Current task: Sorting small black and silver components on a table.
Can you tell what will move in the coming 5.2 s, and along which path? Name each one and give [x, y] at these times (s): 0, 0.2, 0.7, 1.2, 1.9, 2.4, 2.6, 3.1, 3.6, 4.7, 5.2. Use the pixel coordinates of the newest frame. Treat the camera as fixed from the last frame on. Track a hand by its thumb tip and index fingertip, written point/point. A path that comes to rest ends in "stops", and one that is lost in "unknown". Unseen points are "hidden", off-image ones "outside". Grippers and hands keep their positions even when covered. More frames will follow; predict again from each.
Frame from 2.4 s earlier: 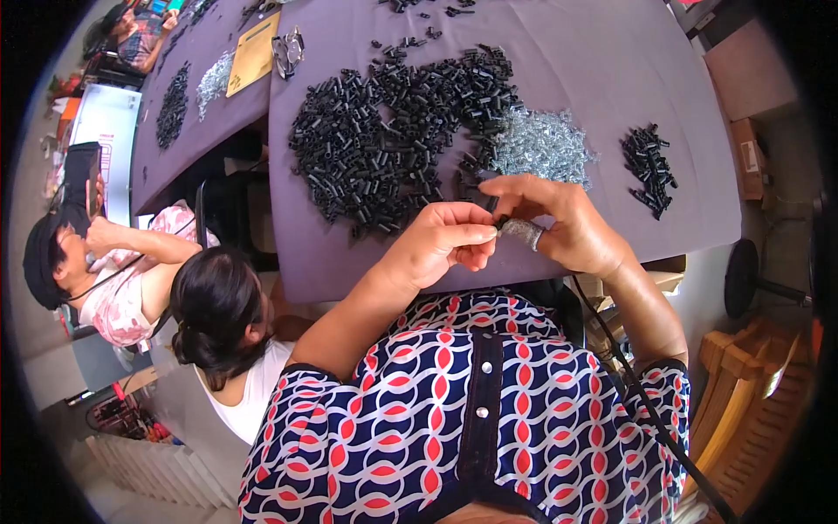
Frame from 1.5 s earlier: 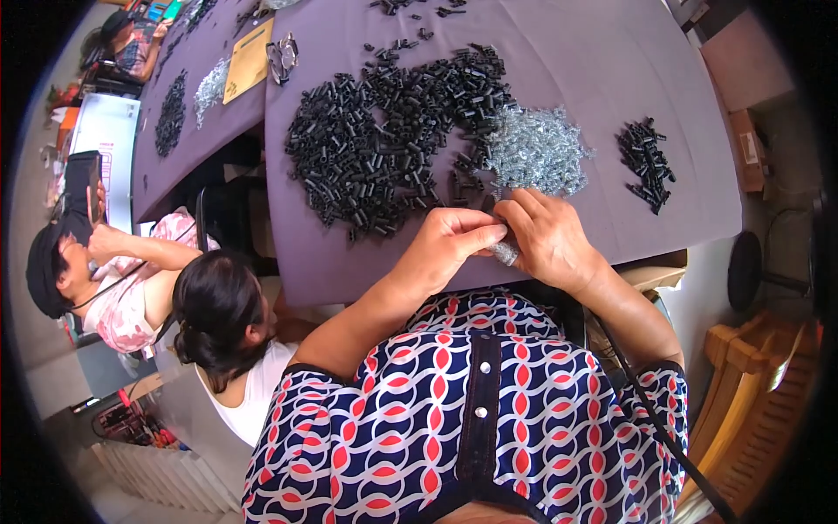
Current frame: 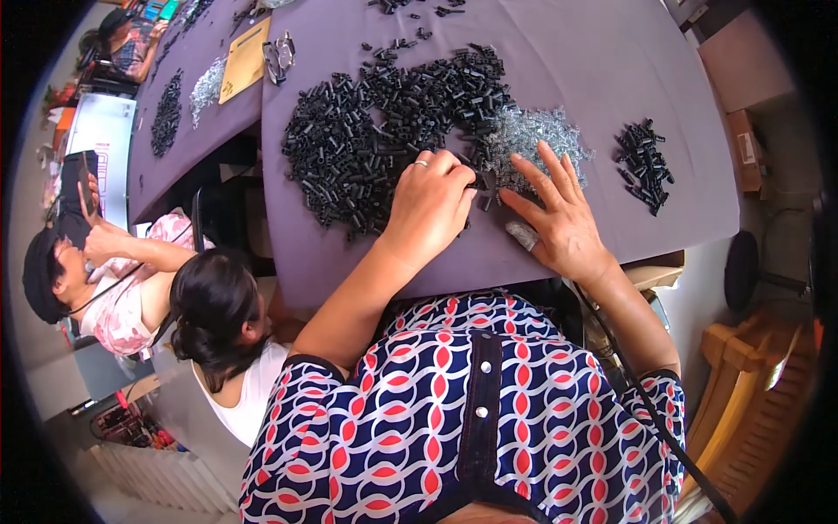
small black plastic piece: hidden hidden hidden [468, 205] [500, 232] [472, 207] [456, 190] [470, 200] [489, 213] [496, 203] [499, 209]
left hand: [469, 192]/[468, 181] [466, 192]/[467, 182] [437, 191]/[446, 177] [460, 197]/[465, 186] [491, 240]/[500, 220] [462, 214]/[468, 202] [444, 197]/[449, 185] [459, 203]/[464, 191] [482, 218]/[487, 204] [490, 211]/[484, 194] [497, 217]/[489, 200]
right hand: [537, 227]/[511, 195] [533, 216]/[511, 199] [529, 228]/[524, 215] [519, 222]/[521, 212] [514, 240]/[513, 230] [508, 222]/[499, 209] [491, 201]/[487, 190] [503, 210]/[486, 187] [500, 221]/[500, 207] [510, 227]/[505, 184] [510, 235]/[504, 201]

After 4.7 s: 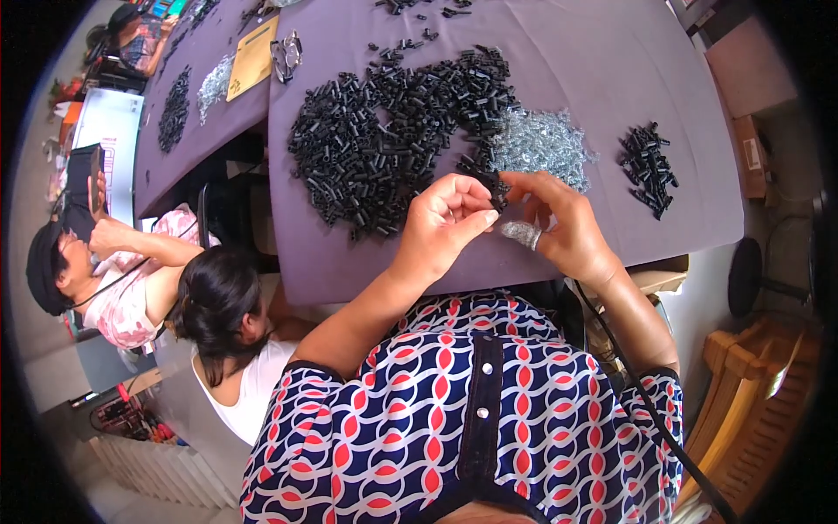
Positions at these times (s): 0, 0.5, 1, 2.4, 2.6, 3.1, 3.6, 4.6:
left hand: [492, 213]/[485, 195] [498, 218]/[491, 201] [499, 223]/[509, 219] [452, 200]/[454, 189] unknown
right hand: [511, 228]/[507, 185] [511, 237]/[506, 203] [505, 238]/[506, 207] [536, 234]/[510, 204] [546, 239]/[518, 204] [548, 242]/[520, 207] [549, 243]/[517, 208] [547, 235]/[526, 200]

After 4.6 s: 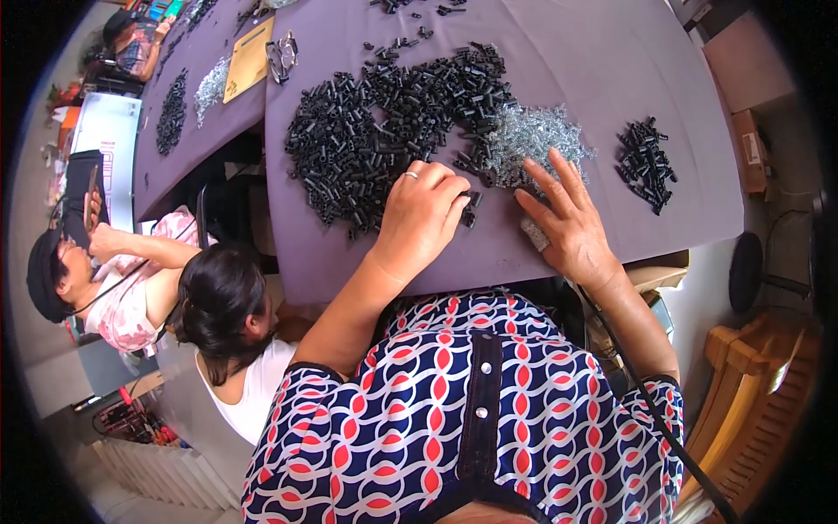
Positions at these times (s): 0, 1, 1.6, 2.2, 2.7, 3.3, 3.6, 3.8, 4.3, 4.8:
left hand: [463, 199]/[463, 188] [511, 218]/[513, 206] [509, 208]/[512, 199] [512, 203]/[508, 198] [512, 202]/[506, 199] [510, 205]/[507, 201] [509, 205]/[505, 200] stops
right hand: [547, 232]/[525, 197] [549, 225]/[531, 198] [533, 216]/[529, 203] [528, 216]/[527, 203] [524, 214]/[524, 206] [527, 206]/[520, 208] [525, 215]/[522, 198] [527, 216]/[525, 200] [524, 213]/[523, 200] [521, 222]/[522, 207]

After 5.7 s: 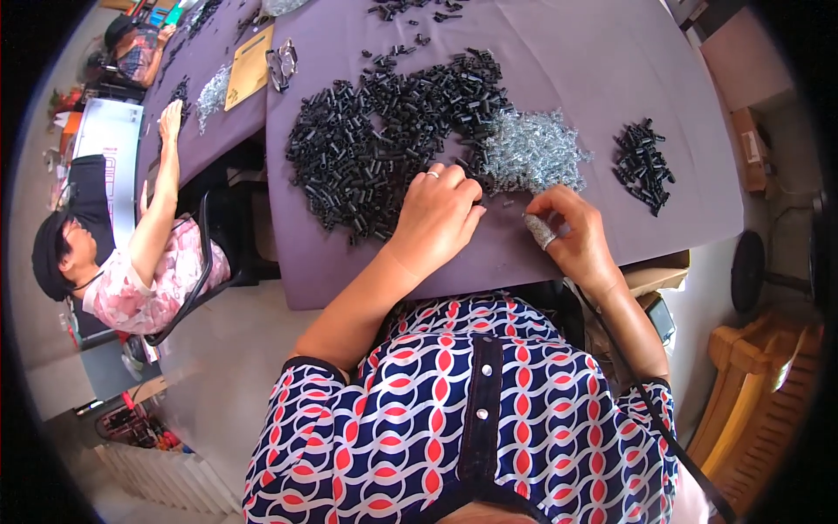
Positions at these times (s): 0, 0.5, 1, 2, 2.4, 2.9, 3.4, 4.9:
small black plastic piece: hidden [485, 215] [493, 211] [459, 222] [446, 227] [435, 224] [431, 223] [443, 232]
left hand: [479, 209]/[472, 200] [490, 224]/[490, 209] [485, 211]/[486, 202] [484, 291]/[491, 277] [442, 235]/[444, 226] [431, 231]/[433, 223] [428, 229]/[431, 221] [440, 240]/[440, 232]
right hand: [540, 228]/[535, 210] [530, 228]/[531, 215] [518, 232]/[517, 217] [499, 284]/[498, 264] [490, 198]/[479, 184] [478, 223]/[467, 213] [486, 207]/[471, 190] [459, 134]/[449, 123]

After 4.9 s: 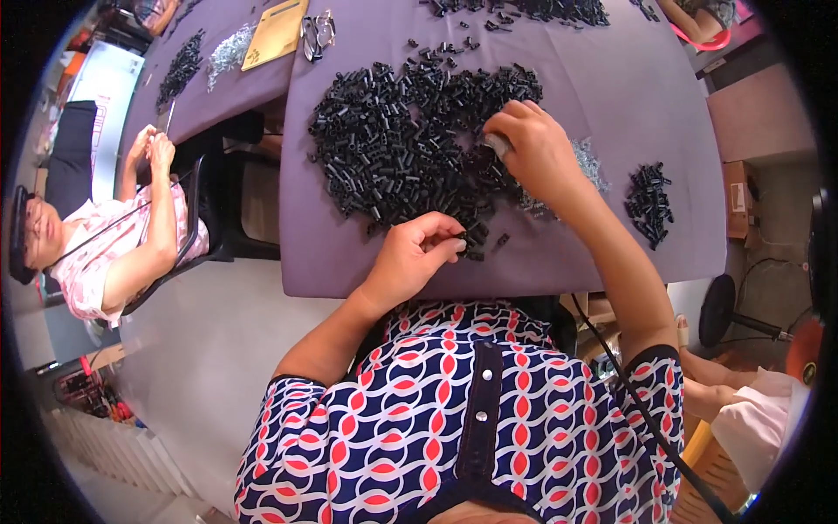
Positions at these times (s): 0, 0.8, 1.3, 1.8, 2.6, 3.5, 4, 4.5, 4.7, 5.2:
small black plastic piece: [462, 236] [471, 232] [500, 240] [506, 249] [517, 233] [524, 251] [529, 261] [527, 265] [527, 263] hidden
left hand: [458, 244]/[459, 235] [467, 238]/[470, 229] [497, 246]/[501, 237] [492, 248]/[499, 245] [508, 242]/[512, 234] [524, 255]/[532, 256] [518, 265]/[532, 265] [518, 271]/[531, 269] [510, 271]/[528, 271] [516, 260]/[527, 260]
right hand: [496, 143]/[489, 131] [491, 191]/[487, 180] [519, 246]/[519, 233] [523, 260]/[521, 248] [527, 259]/[518, 214] [518, 268]/[529, 248] [515, 271]/[519, 238] [514, 273]/[514, 232] stops

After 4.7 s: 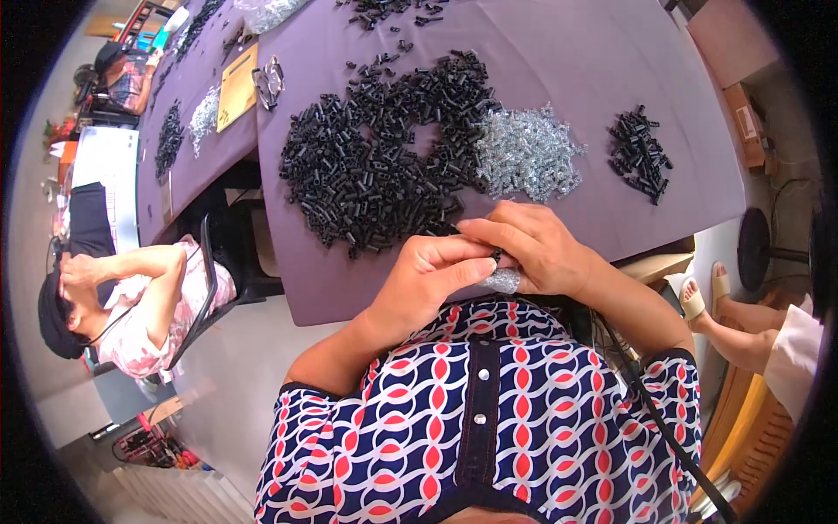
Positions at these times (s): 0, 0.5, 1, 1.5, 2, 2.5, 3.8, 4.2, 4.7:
small black plastic piece: hidden hidden hidden [458, 208] [456, 225] [469, 228] [460, 243] [456, 235] [480, 237]
left hand: [481, 268]/[502, 263] [487, 255]/[503, 250] [446, 211]/[446, 200] [453, 217]/[452, 207] [451, 233]/[460, 217] [460, 223]/[464, 215] [455, 250]/[459, 243] [453, 244]/[456, 237] [476, 245]/[480, 238]
right hand: [486, 268]/[467, 223] [500, 267]/[479, 227] [643, 164]/[637, 119] [545, 209]/[525, 196] [538, 208]/[524, 200] [495, 229]/[498, 220] [469, 196]/[452, 182] [472, 217]/[466, 202] [495, 241]/[490, 230]

